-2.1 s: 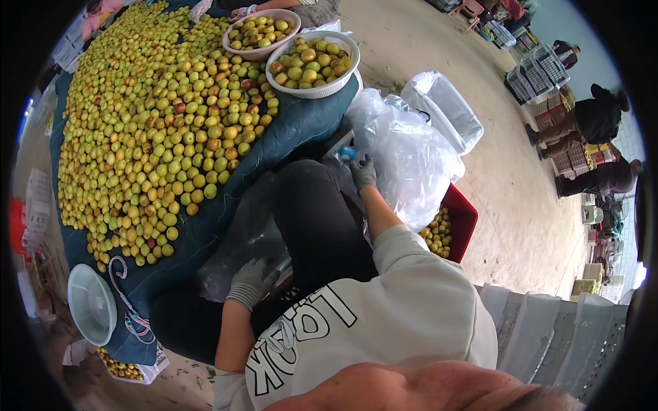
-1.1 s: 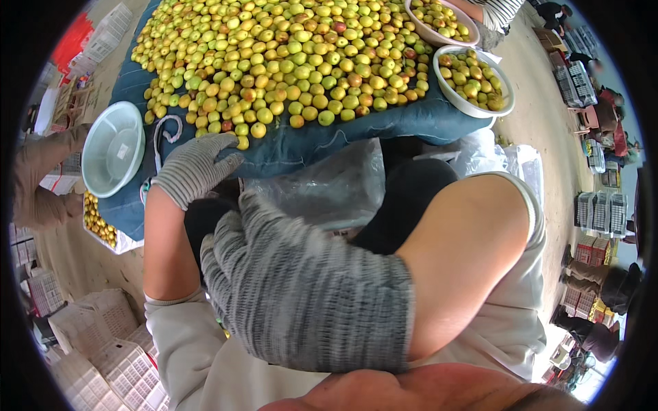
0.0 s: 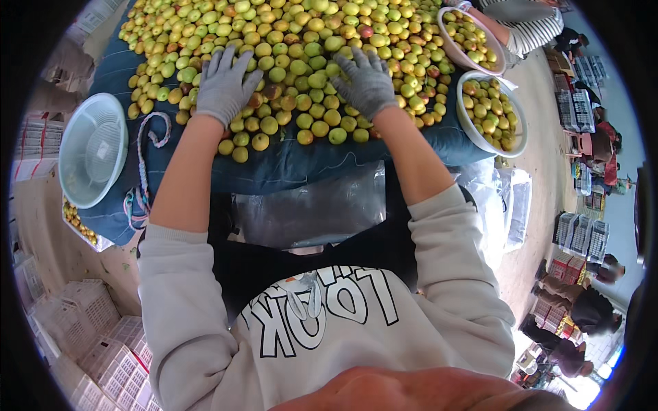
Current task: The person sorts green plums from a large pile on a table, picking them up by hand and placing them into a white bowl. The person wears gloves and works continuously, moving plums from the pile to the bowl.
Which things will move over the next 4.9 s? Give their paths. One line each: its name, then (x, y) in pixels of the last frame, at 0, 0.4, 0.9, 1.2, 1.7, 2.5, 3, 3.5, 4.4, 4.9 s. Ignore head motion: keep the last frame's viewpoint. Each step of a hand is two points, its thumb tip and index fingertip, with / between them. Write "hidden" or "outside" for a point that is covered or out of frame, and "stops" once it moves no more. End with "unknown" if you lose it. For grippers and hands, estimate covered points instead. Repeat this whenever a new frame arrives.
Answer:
pair of yellow-green plums: hidden hidden hidden hidden (261, 166) (273, 147) (127, 148) (114, 134) stops
left hand: (257, 73)/(247, 50) (266, 136)/(253, 111) (276, 143)/(263, 116) (277, 146)/(270, 120) (256, 145)/(265, 146) (249, 141)/(274, 128) (114, 146)/(128, 120) (239, 125)/(230, 106) (191, 128)/(202, 109) (277, 150)/(269, 125)
right hand: (332, 79)/(338, 53) (286, 121)/(284, 97) (294, 115)/(295, 88) (305, 111)/(313, 91) (333, 115)/(336, 103) (303, 122)/(304, 108) (311, 153)/(309, 139) (268, 110)/(271, 95) (319, 143)/(324, 115) (374, 109)/(375, 105)

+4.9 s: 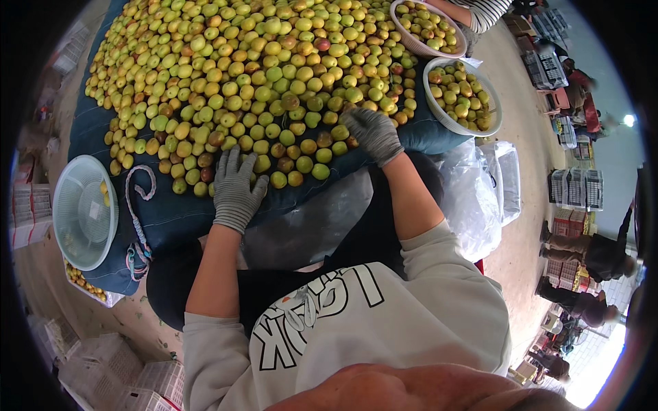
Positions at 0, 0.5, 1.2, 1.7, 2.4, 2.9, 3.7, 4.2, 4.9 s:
orange-yellow plum: hidden hidden hidden hidden (103, 192) (107, 212) stops
left hand: (261, 176)/(249, 154) (265, 177)/(249, 153) (287, 196)/(276, 171) (291, 194)/(289, 176) (88, 192)/(98, 171) (234, 131)/(216, 108) (239, 159)/(224, 136) (240, 164)/(229, 146) (142, 153)/(149, 134)
right hand: (346, 117)/(347, 113) (341, 144)/(346, 137) (302, 173)/(305, 142) (343, 140)/(351, 131) (289, 135)/(291, 112) (306, 91)/(317, 65) (303, 125)/(311, 95) (318, 118)/(330, 93) (300, 147)/(301, 115)

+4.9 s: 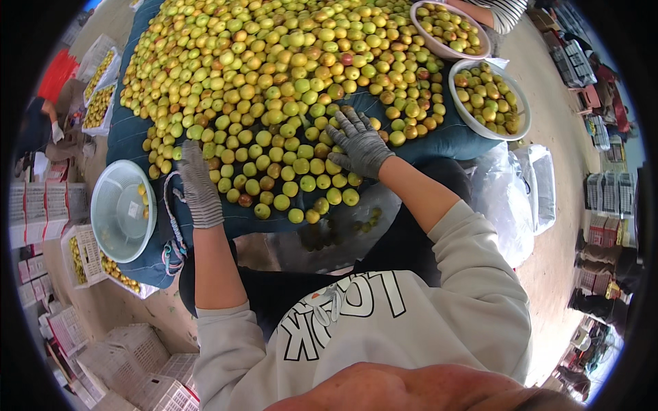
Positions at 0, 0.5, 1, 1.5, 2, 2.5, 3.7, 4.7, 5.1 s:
left hand: (178, 162)/(185, 144) (283, 174)/(258, 153) (317, 210)/(304, 182) (244, 168)/(217, 151) (282, 163)/(257, 142) (290, 104)/(274, 83) (309, 170)/(315, 156) (264, 180)/(266, 162) (244, 173)/(257, 168)
right hand: (330, 155)/(330, 124) (341, 140)/(349, 113) (321, 189)/(320, 170) (309, 129)/(314, 116) (366, 101)/(371, 94) (464, 231)/(466, 221) (354, 121)/(355, 101) (266, 131)/(271, 122) (279, 90)/(286, 79)

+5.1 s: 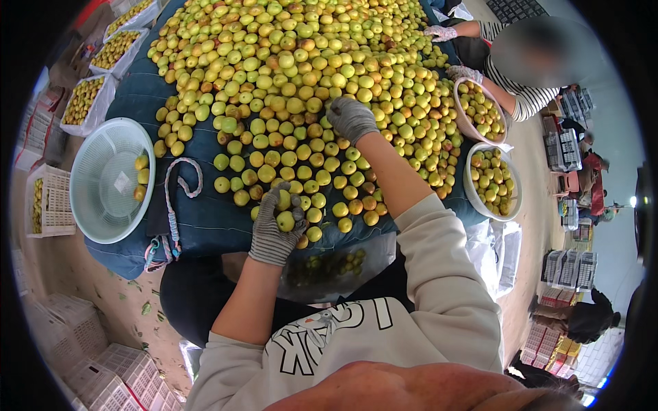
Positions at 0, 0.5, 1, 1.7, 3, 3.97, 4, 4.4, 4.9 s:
handful of green plums: (285, 213) (275, 199) (141, 165) (136, 156) hidden hidden hidden hidden hidden
handful of yellow and red plums: hidden hidden hidden hidden hidden hidden hidden (324, 193) (318, 218)
left hand: (272, 188)/(285, 187) (240, 182)/(267, 167) (116, 191)/(135, 151) (298, 180)/(276, 146) (286, 187)/(284, 165) (295, 186)/(285, 161) (298, 189)/(289, 164) (294, 186)/(314, 184) (311, 199)/(326, 194)
right hand: (323, 114)/(330, 105) (286, 167)/(288, 139) (376, 157)/(378, 145) (333, 190)/(330, 160) (381, 177)/(379, 157) (366, 178)/(370, 157) (362, 177)/(367, 156) (350, 175)/(354, 162) (410, 152)/(412, 149)

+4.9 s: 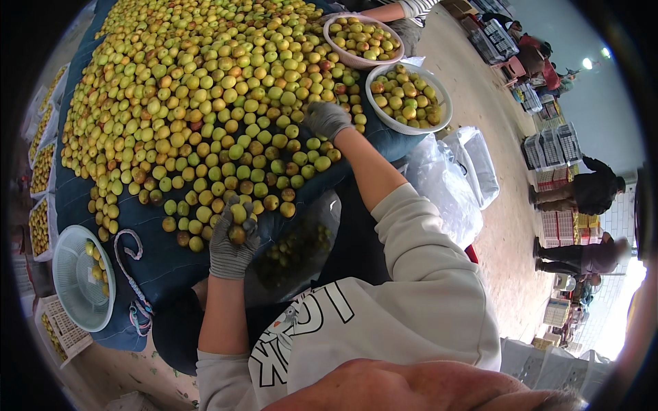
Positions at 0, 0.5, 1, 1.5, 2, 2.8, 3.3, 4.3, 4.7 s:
handful of yellow and red plums: (237, 223) (234, 226) (243, 219) (242, 235) (278, 248) hidden hidden hidden hidden
left hand: (222, 211)/(236, 199) (211, 206)/(231, 200) (210, 209)/(234, 188) (230, 225)/(235, 194) (255, 233)/(251, 203) (280, 232)/(272, 209) (257, 235)/(267, 226) (233, 237)/(256, 225) (237, 232)/(259, 220)
right hand: (307, 116)/(311, 111) (273, 149)/(276, 129) (264, 171)/(258, 168) (271, 177)/(259, 189) (285, 216)/(257, 233) (312, 220)/(293, 220) (269, 244)/(261, 223) (279, 89)/(294, 75) (261, 87)/(272, 77)

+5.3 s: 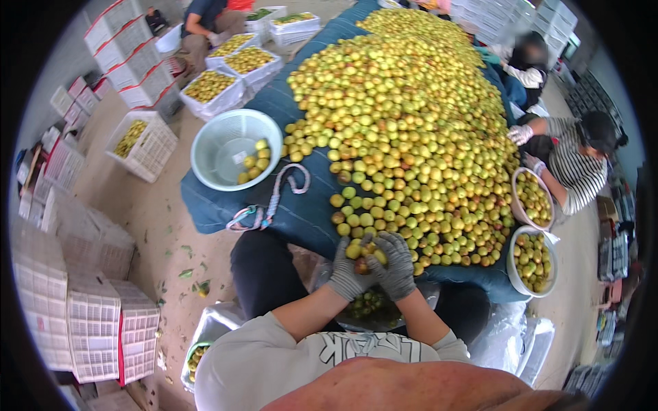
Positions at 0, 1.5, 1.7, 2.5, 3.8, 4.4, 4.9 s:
handful of yellow and brown plums: (364, 255) (222, 153) (262, 151) stops
pair of yellow plums: hidden hidden hidden hidden (434, 194) (361, 226) (359, 230)
left hand: (345, 237)/(371, 231) (243, 148)/(229, 137) (280, 159)/(295, 156) (338, 208)/(353, 208) (357, 216)/(373, 220) (358, 214)/(366, 209) (359, 215)/(366, 214)
right hand: (366, 258)/(376, 241) (427, 247)/(432, 236) (451, 233)/(459, 225) (446, 222)/(455, 208) (418, 196)/(426, 189) (422, 176)/(444, 164) (443, 172)/(447, 166)

